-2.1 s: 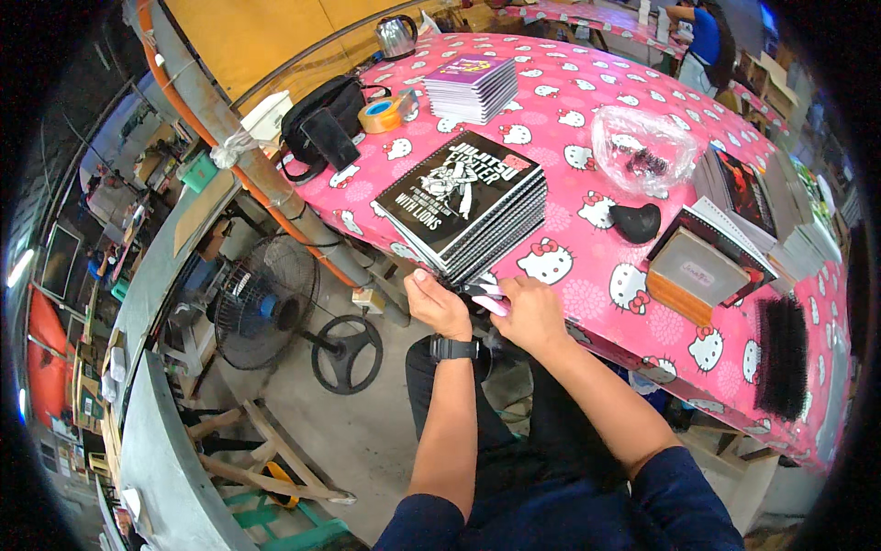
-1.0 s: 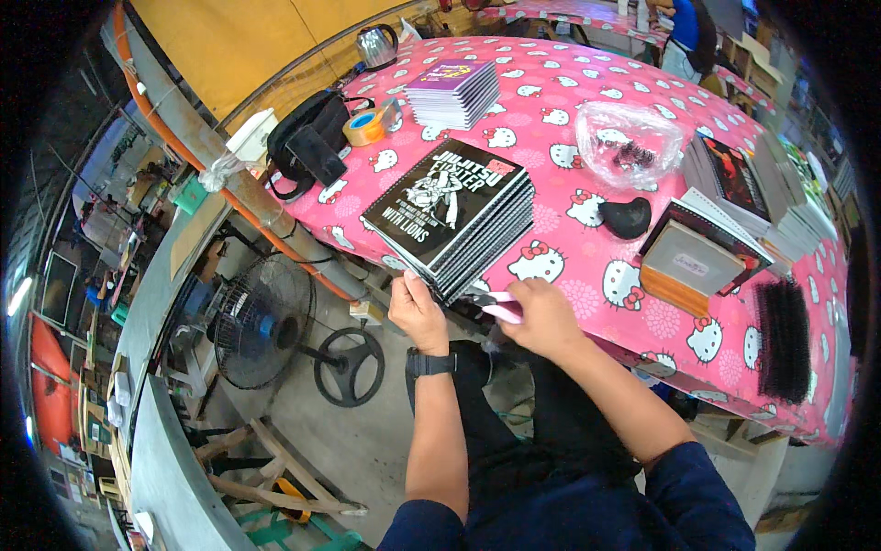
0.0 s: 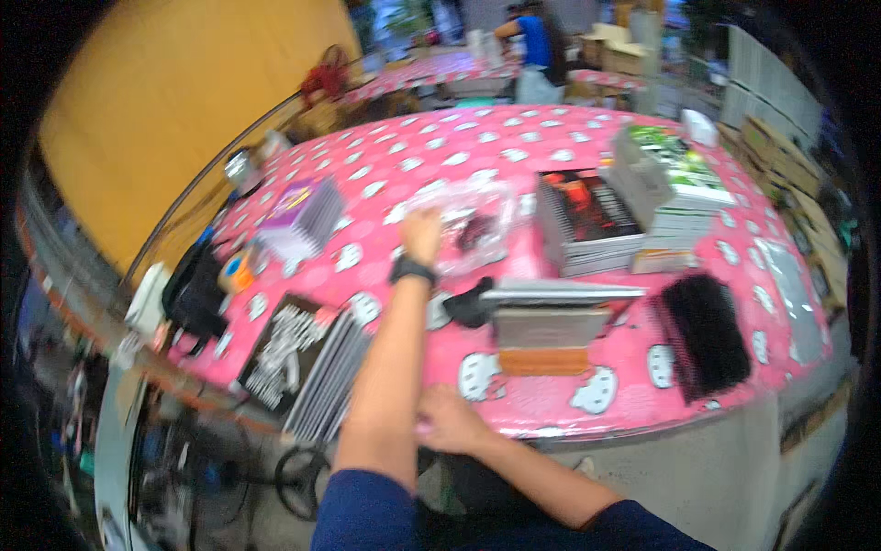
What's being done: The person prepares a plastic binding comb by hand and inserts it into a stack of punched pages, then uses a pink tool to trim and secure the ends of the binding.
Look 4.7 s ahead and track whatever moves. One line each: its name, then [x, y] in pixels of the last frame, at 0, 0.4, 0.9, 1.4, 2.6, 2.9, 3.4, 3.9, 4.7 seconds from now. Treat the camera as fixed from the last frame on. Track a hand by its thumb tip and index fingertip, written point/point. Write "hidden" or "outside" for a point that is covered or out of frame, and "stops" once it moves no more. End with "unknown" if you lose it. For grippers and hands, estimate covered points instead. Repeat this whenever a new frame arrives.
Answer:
pink-handled cutting pliers: [424, 426] [456, 403] [468, 400] [377, 431] [375, 425] [376, 425] [373, 427] [372, 429] [501, 439]
left hand: [450, 209]/[447, 219] [368, 343]/[361, 324] [316, 423]/[308, 405] [342, 442]/[333, 430] [346, 435]/[338, 426] [347, 436]/[338, 427] [349, 434]/[340, 426] [349, 435]/[339, 426] [431, 356]/[426, 337]
right hand: [422, 428]/[418, 405] [457, 412]/[464, 390] [461, 414]/[467, 385] [393, 442]/[387, 417] [392, 434]/[386, 413] [390, 435]/[392, 418] [392, 436]/[386, 413] [389, 437]/[383, 416] [485, 463]/[489, 430]

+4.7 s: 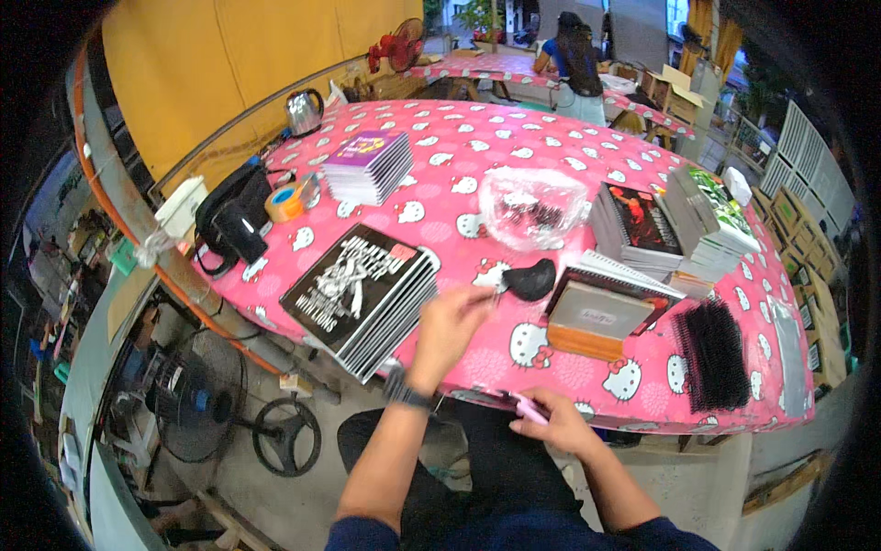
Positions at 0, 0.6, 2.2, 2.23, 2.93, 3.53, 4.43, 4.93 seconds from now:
pink-handled cutting pliers: [527, 408] [498, 435] [368, 389] stops
left hand: [486, 309]/[483, 291] [275, 349]/[302, 352] [323, 333]/[326, 335] [322, 334]/[326, 335] [318, 333]/[333, 335] [321, 334]/[334, 333] [311, 335]/[340, 339] [314, 336]/[337, 339]
right hand: [510, 428]/[515, 398] [490, 460]/[484, 430] [373, 395]/[365, 364] [374, 393]/[364, 365] [375, 400]/[366, 367] [374, 398]/[369, 371] [374, 408]/[368, 377] [374, 398]/[367, 375]

